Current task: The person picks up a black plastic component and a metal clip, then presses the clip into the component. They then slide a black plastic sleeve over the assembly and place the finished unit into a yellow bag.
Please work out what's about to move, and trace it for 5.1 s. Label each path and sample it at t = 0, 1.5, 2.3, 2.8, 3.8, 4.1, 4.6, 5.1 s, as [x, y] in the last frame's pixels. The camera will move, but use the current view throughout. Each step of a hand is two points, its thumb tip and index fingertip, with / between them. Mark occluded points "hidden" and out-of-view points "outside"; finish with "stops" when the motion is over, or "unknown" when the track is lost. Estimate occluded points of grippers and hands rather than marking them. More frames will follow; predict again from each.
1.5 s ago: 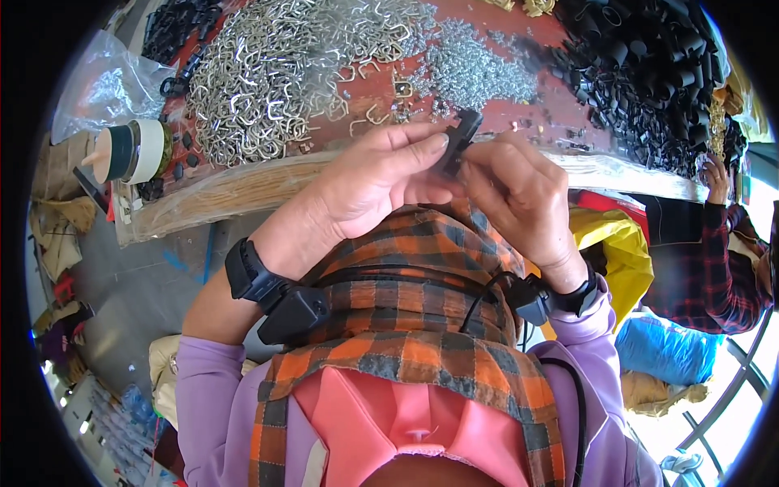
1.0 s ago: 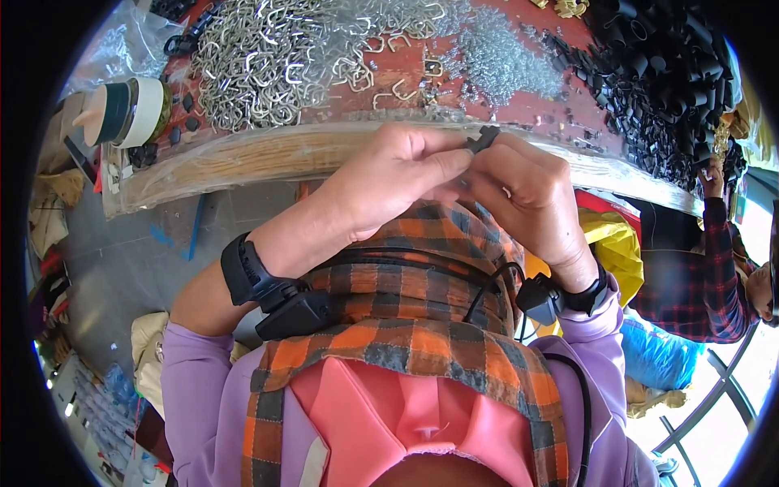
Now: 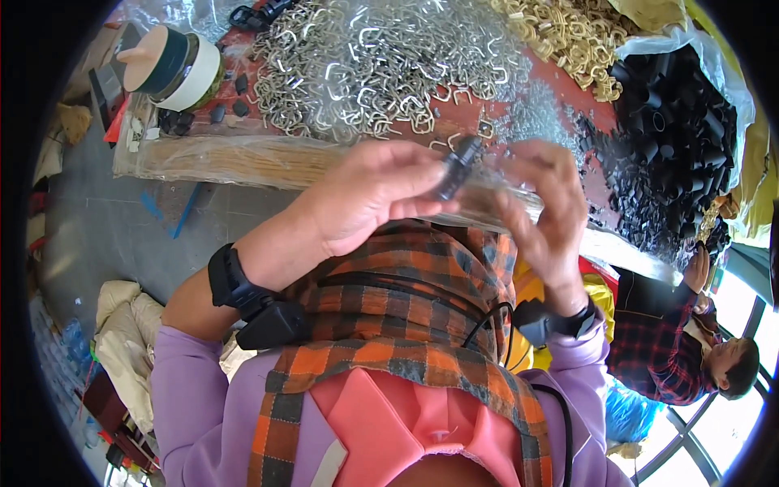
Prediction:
black plastic component with stem: [456, 169] [513, 173] [507, 190] [511, 193] [494, 201] [499, 193] [514, 220] [495, 213]
U-shaped metal clip: hidden [530, 190] [505, 199] [506, 200] [489, 208] [494, 205] hidden hidden
cream plastic insert: hidden hidden hidden hidden hidden hidden [510, 236] [491, 221]
left hand: [435, 167]/[452, 168] [492, 171]/[505, 168] [487, 193]/[503, 194] [494, 192]/[503, 190] [480, 199]/[489, 196] [485, 192]/[494, 190] [494, 218]/[502, 214] [485, 218]/[494, 214]
right hand: [487, 200]/[494, 169] [544, 196]/[536, 194] [502, 221]/[515, 214] [597, 124]/[599, 111] [597, 192]/[597, 178] [602, 192]/[602, 179] [529, 243]/[526, 223] [594, 210]/[600, 197]

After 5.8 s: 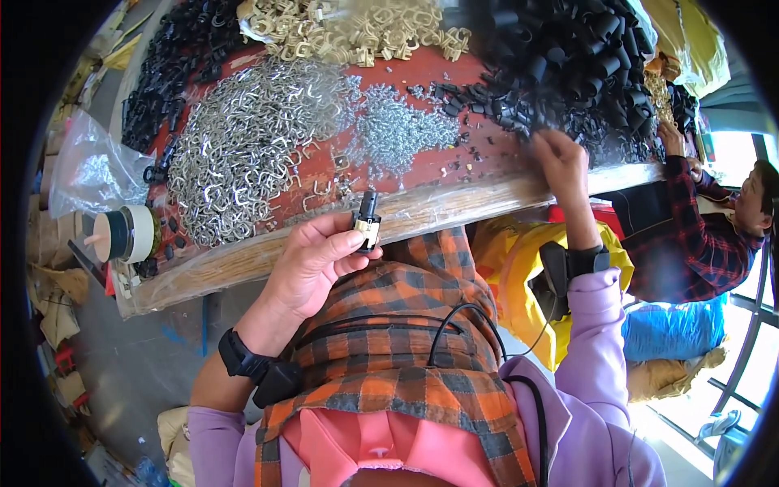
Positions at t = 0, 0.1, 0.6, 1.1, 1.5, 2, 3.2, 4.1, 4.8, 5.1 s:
black plastic component with stem: [366, 220] [363, 221] [364, 200] [398, 217] [428, 234] [380, 213] [401, 224] hidden hidden hidden
cream plastic insert: [366, 230] [364, 232] [368, 214] [394, 231] [383, 227] [370, 222] [399, 217] hidden hidden hidden
black plastic sleeve: hidden hidden hidden hidden hidden hidden [448, 220] [425, 259] [455, 269] [611, 241]
left hand: [355, 232]/[369, 222] [353, 233]/[367, 220] [359, 221]/[372, 206] [386, 233]/[397, 222] [406, 244]/[422, 248] [365, 216]/[377, 212] [393, 222]/[401, 204] [403, 246]/[408, 228] [447, 258]/[451, 228] [263, 140]/[262, 114]
right hand: [537, 139]/[536, 138] [522, 146]/[517, 147] [395, 235]/[390, 239] [406, 239]/[415, 232] [425, 256]/[431, 234] [551, 81]/[538, 64] [445, 251]/[427, 198] [406, 282]/[398, 228] [447, 307]/[439, 223] [616, 226]/[614, 215]

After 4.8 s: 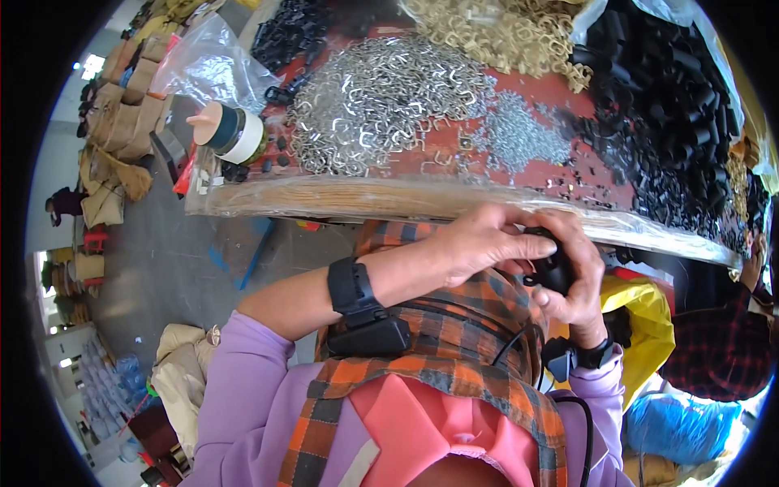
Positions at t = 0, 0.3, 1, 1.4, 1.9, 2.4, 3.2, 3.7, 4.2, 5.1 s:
black plastic sleeve: [550, 262] [671, 300] hidden hidden hidden hidden hidden hidden hidden hidden
black plastic component with stem: hidden hidden hidden hidden hidden hidden [434, 122] [451, 180] [465, 214] [482, 199]
left hand: [547, 248]/[552, 229] [418, 92]/[415, 74] [306, 74]/[300, 68] [294, 77]/[292, 70] [291, 74]/[290, 65] [288, 82]/[287, 75] [428, 128]/[440, 123] [475, 201]/[477, 189] [495, 228]/[488, 221] [482, 188]/[502, 202]
right hand: [535, 293]/[549, 216] [679, 286]/[679, 277] [569, 196]/[571, 189] [503, 174]/[504, 169] [497, 170]/[502, 166] [520, 156]/[519, 154] [487, 180]/[486, 171] [492, 189]/[488, 196] [506, 220]/[497, 234] [513, 218]/[512, 217]

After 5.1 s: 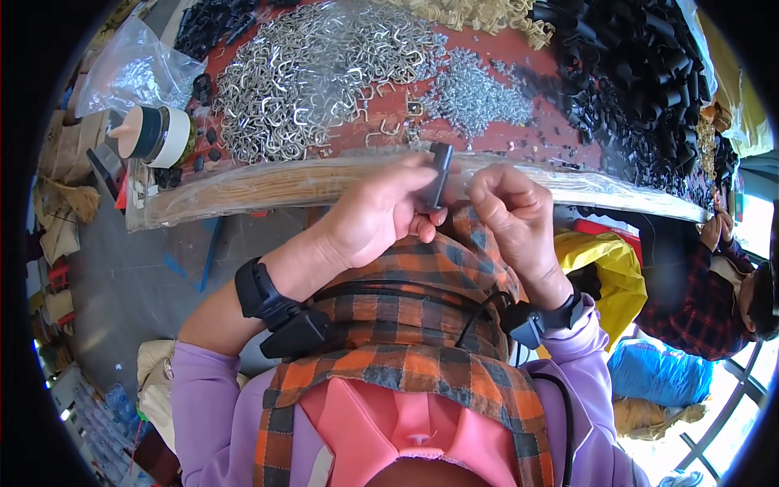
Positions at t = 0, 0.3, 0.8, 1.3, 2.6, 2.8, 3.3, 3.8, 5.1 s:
black plastic component with stem: [436, 174] [450, 184] [452, 186] [456, 181] [370, 129] [371, 126] [370, 124] [360, 124] [353, 129]
left hand: [434, 163]/[458, 175] [433, 172]/[458, 187] [442, 186]/[460, 197] [442, 185]/[463, 190] [349, 131]/[378, 129] [349, 132]/[377, 129] [349, 131]/[376, 125] [342, 130]/[367, 126] [329, 134]/[353, 133]
right hand: [472, 192]/[471, 191] [461, 204]/[469, 196] [463, 211]/[466, 207] [470, 200]/[470, 192] [449, 193]/[448, 144] [452, 204]/[450, 157] [421, 163]/[427, 118] [423, 148]/[419, 118] [489, 69]/[479, 47]

